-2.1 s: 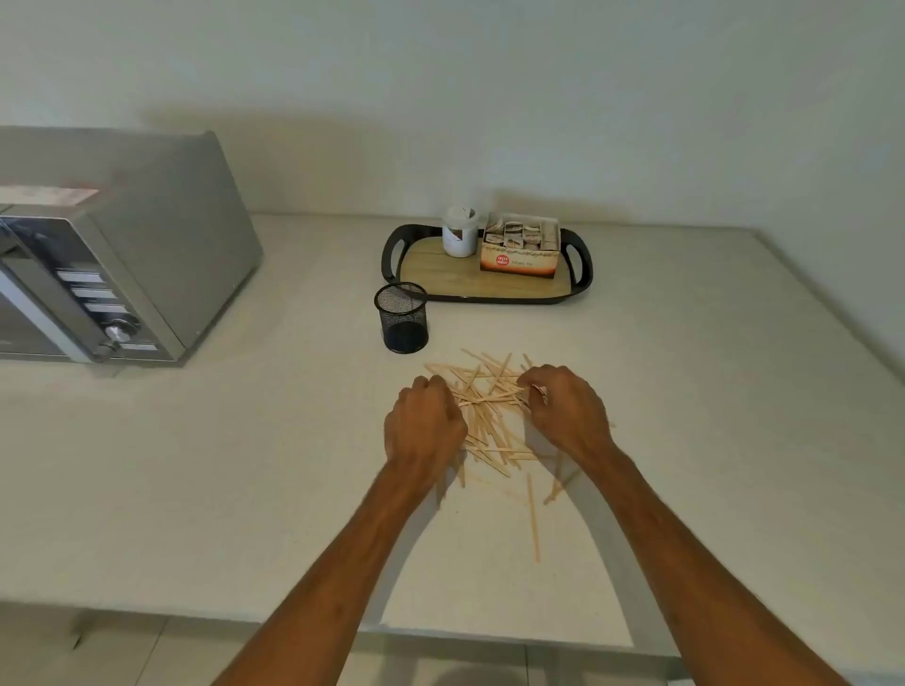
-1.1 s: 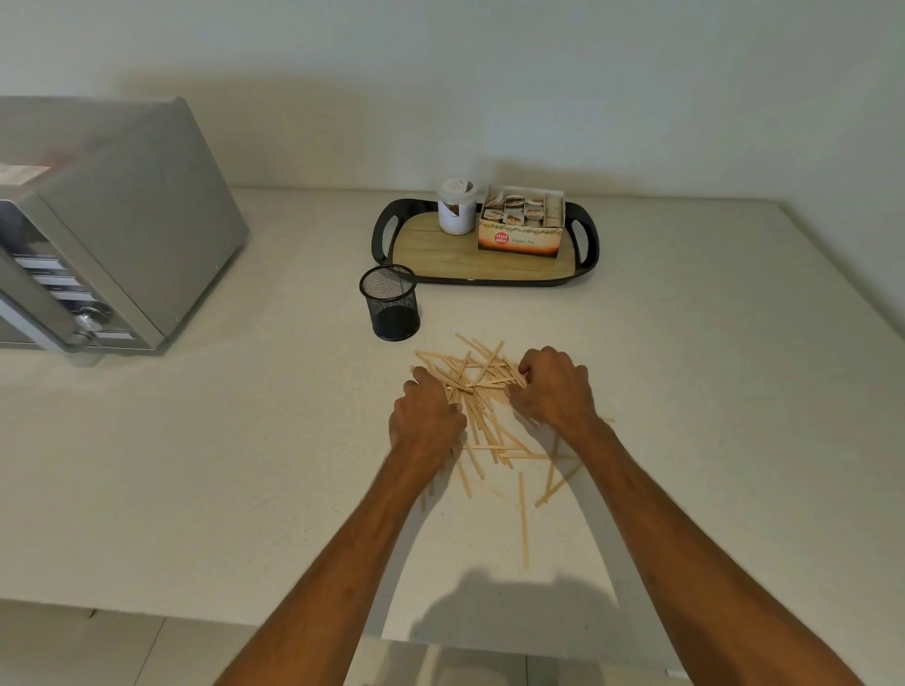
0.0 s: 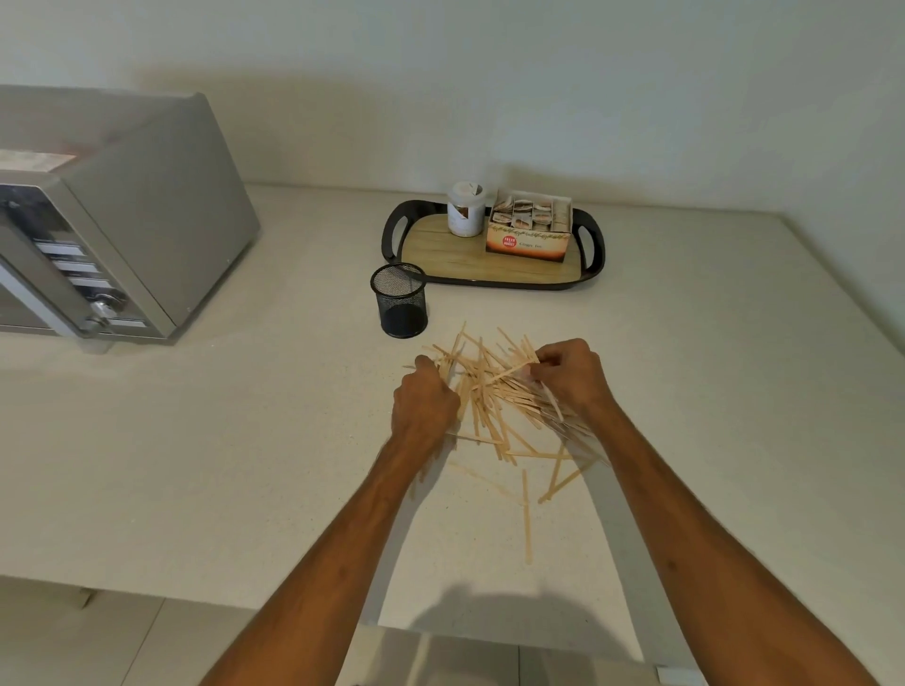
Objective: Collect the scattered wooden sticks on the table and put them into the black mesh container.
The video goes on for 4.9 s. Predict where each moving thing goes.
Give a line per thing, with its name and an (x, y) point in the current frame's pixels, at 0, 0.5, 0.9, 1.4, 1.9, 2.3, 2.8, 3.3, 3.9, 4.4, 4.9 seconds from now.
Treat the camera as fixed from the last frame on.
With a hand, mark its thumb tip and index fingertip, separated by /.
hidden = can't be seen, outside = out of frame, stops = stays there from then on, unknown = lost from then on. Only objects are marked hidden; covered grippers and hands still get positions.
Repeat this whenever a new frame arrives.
bunch of wooden sticks: (444, 373) (440, 360) (431, 345) (410, 343) (403, 332) (416, 339) (416, 336) (387, 313) (361, 208) (394, 277) (388, 287)
bunch of wooden sticks: (539, 373) (544, 374) (561, 364) (559, 342) (555, 364) (548, 356) (545, 351) (504, 293) (417, 226) (407, 269) (399, 287)
left hand: (442, 386)/(431, 377) (438, 375)/(453, 365) (428, 349)/(448, 357) (408, 303)/(424, 353) (394, 295)/(433, 313) (409, 301)/(421, 281) (410, 288)/(427, 303) (359, 247)/(381, 289) (337, 159)/(364, 201) (367, 212)/(394, 225) (351, 212)/(379, 204)
right hand: (525, 372)/(529, 367) (538, 373)/(527, 371) (553, 349)/(534, 356) (556, 327)/(535, 344) (586, 307)/(563, 364) (565, 305)/(545, 341) (567, 287)/(551, 337) (530, 230)/(510, 297) (449, 160)/(428, 215) (443, 199)/(402, 237) (437, 228)/(422, 238)

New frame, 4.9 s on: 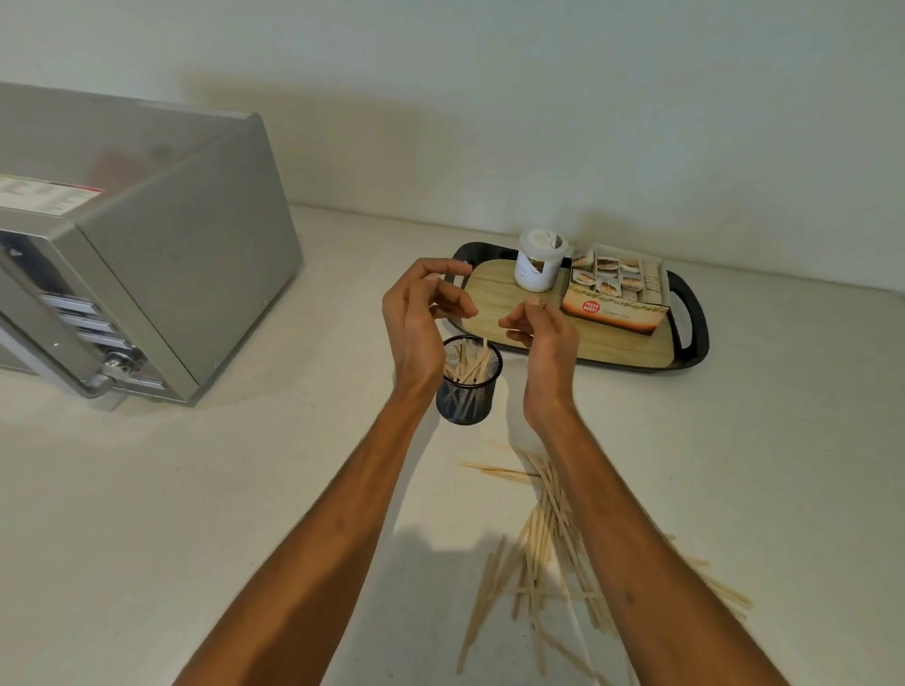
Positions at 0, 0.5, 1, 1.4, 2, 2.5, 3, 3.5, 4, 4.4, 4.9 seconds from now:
bunch of wooden sticks: hidden hidden hidden (559, 497) (552, 484) (539, 470) (538, 468) (529, 462) (526, 493) (523, 481) (520, 482)
bunch of wooden sticks: hidden hidden hidden (621, 519) (633, 508) (640, 489) (669, 505) (656, 491) (674, 486) (687, 474) (664, 477)
left hand: (429, 283)/(465, 276) (537, 465)/(541, 457) (592, 530)/(525, 479) (575, 528)/(534, 487) (550, 508)/(537, 494) (545, 486)/(539, 468) (534, 462)/(546, 456) (530, 461)/(557, 450) (537, 481)/(557, 479) (537, 430)/(544, 464) (519, 439)/(555, 501)
right hand: (529, 305)/(510, 317) (596, 436)/(592, 456) (622, 541)/(629, 510) (629, 535)/(628, 510) (639, 509)/(630, 510) (644, 499)/(628, 500) (657, 492)/(628, 491) (653, 500)/(623, 489) (674, 484)/(657, 478) (680, 477)/(671, 473) (652, 477)/(652, 472)

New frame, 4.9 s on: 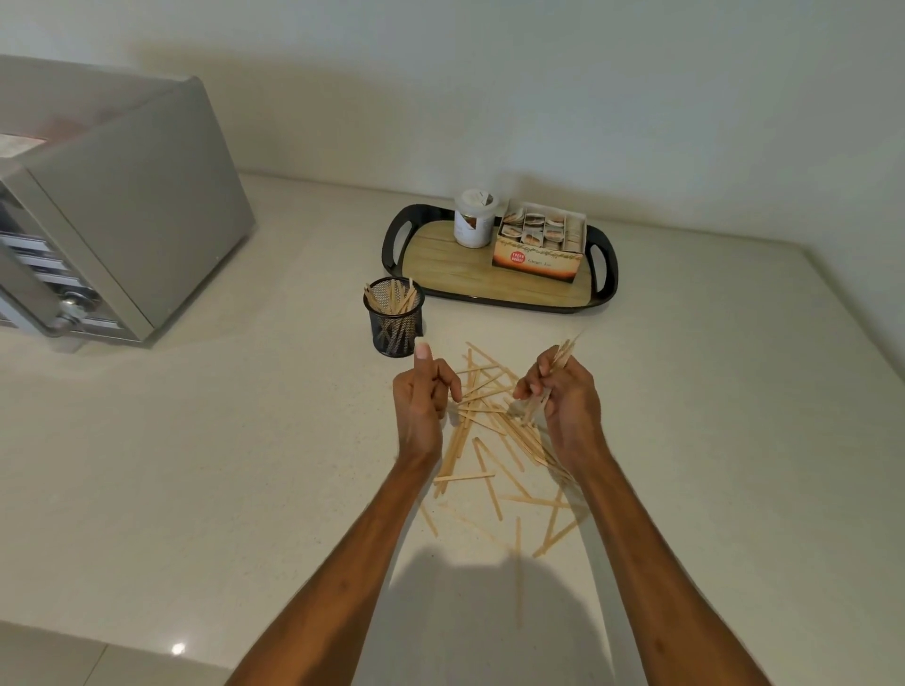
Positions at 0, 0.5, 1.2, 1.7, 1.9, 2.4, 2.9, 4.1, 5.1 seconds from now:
bunch of wooden sticks: (428, 388) (432, 393) (419, 379) (371, 279) (359, 256) (380, 269) (389, 301) hidden hidden
bunch of wooden sticks: (549, 379) (539, 378) (518, 370) (467, 306) (450, 273) (415, 273) (403, 296) hidden hidden
left hand: (420, 344)/(456, 399) (431, 350)/(457, 387) (423, 330)/(449, 362) (356, 245)/(380, 232) (344, 213)/(372, 208) (369, 221)/(393, 221) (363, 234)/(383, 229) (478, 429)/(440, 389) (468, 435)/(441, 403)
right hand: (542, 382)/(537, 374) (525, 379)/(512, 379) (535, 317)/(529, 374) (479, 261)/(479, 287) (476, 223)/(461, 259) (444, 212)/(429, 244) (421, 234)/(395, 258) (542, 406)/(539, 410) (509, 444)/(522, 427)

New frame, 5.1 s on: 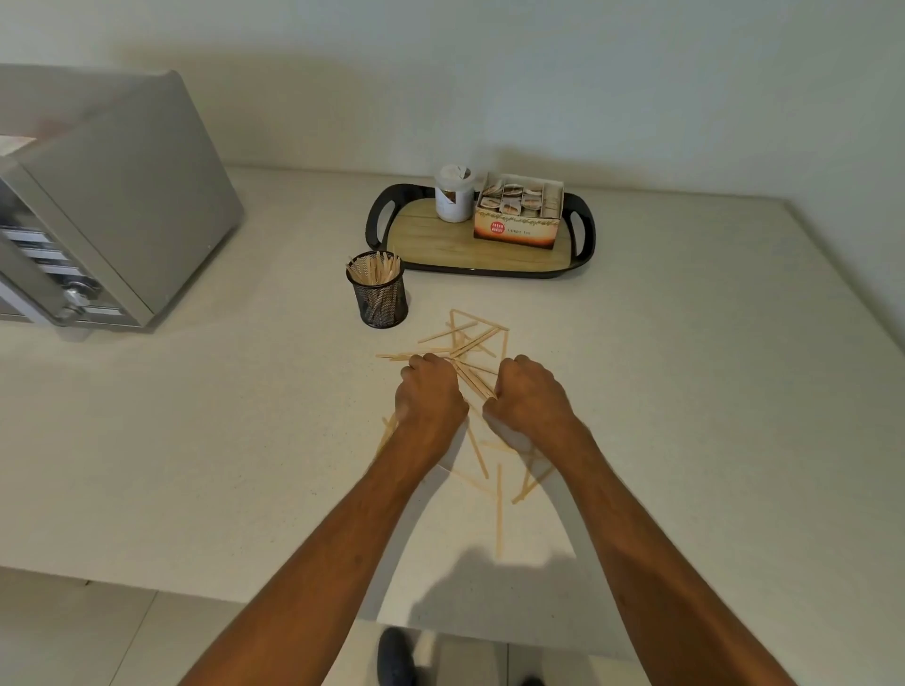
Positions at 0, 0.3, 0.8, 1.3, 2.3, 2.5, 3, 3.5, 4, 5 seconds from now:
bunch of wooden sticks: hidden (451, 365) (446, 362) (438, 355) (398, 291) (401, 302) (416, 343) (414, 340) (414, 324) (393, 314)
bunch of wooden sticks: hidden (483, 381) (486, 378) (484, 383) (524, 339) (529, 323) (535, 329) (533, 334) (540, 342) (503, 329)
left hand: (452, 394)/(426, 366) (446, 389)/(425, 368) (442, 378)/(428, 370) (429, 371)/(421, 363) (399, 307)/(417, 319) (422, 301)/(418, 328) (423, 312)/(427, 353) (414, 309)/(441, 345) (424, 292)/(434, 300) (386, 267)/(384, 303)
right hand: (491, 400)/(503, 384) (494, 398)/(504, 382) (496, 398)/(503, 382) (494, 390)/(498, 379) (527, 343)/(505, 327) (523, 342)/(501, 320) (527, 334)/(509, 323) (524, 348)/(506, 327) (535, 349)/(540, 328) (514, 274)/(518, 306)

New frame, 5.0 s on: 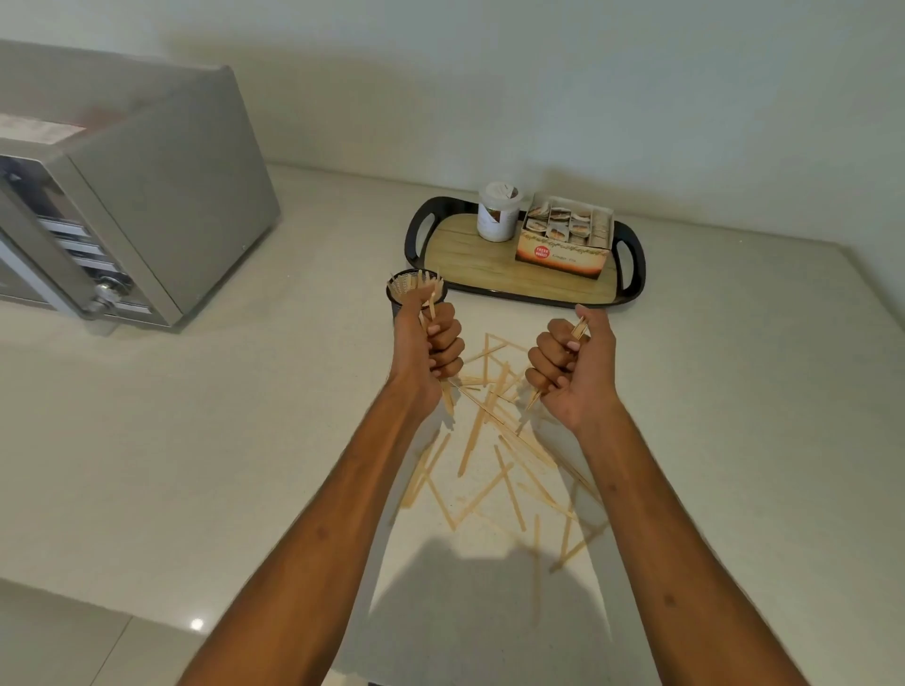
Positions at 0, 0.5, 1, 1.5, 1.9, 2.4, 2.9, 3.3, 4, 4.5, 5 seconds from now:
bunch of wooden sticks: (437, 344) (372, 236) (395, 244) (404, 283) (405, 295) hidden hidden hidden hidden hidden hidden
bunch of wooden sticks: (554, 371) (476, 250) (442, 245) (426, 268) (419, 295) hidden hidden hidden hidden hidden hidden
left hand: (436, 293)/(431, 334) (359, 190)/(377, 211) (381, 208)/(400, 195) (380, 213)/(401, 210) (381, 216)/(393, 211) (381, 245)/(391, 239) (445, 402)/(404, 388) (463, 452)/(422, 439) (490, 464)/(462, 447) (494, 438)/(457, 406) (483, 434)/(443, 400)
right hand: (572, 313)/(575, 349) (497, 200)/(485, 227) (461, 203)/(443, 227) (438, 225)/(421, 240) (433, 264)/(420, 234) (504, 283)/(492, 266) (577, 404)/(562, 405) (577, 472)/(578, 455) (531, 558)/(564, 493) (503, 448)/(543, 419) (506, 436)/(533, 406)

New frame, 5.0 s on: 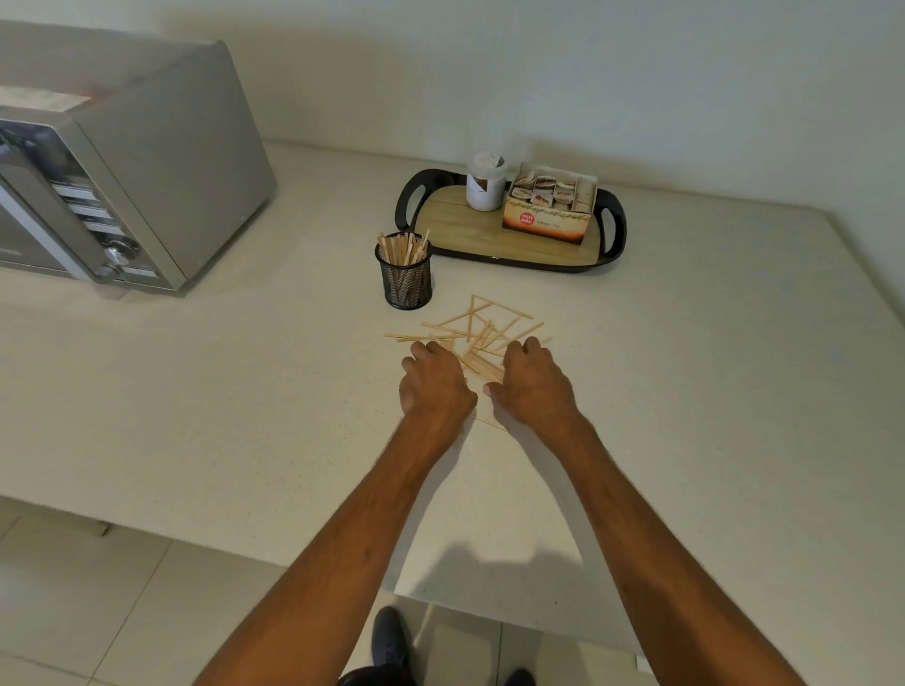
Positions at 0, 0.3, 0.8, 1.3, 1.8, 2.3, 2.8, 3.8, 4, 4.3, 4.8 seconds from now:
bunch of wooden sticks: hidden hidden (444, 371) (447, 375) (446, 370) (451, 354) (445, 348) (416, 301) (410, 290) (414, 285) (423, 290)
bunch of wooden sticks: hidden hidden (494, 378) (494, 378) (494, 372) (480, 353) (481, 344) (497, 326) (508, 311) (529, 302) (532, 308)
left hand: (465, 382)/(428, 352) (458, 386)/(422, 350) (464, 401)/(412, 367) (480, 420)/(410, 377) (478, 412)/(422, 362) (455, 371)/(421, 340) (442, 362)/(422, 342) (419, 329)/(436, 323) (416, 319)/(430, 311) (429, 285)/(440, 309) (428, 263)/(443, 308)
right hand: (486, 383)/(512, 357) (486, 379)/(503, 357) (538, 416)/(537, 386) (549, 415)/(549, 388) (535, 391)/(525, 378) (472, 366)/(483, 344) (486, 360)/(489, 342) (496, 330)/(495, 330) (514, 311)/(500, 318) (529, 301)/(512, 314) (537, 317)/(518, 322)

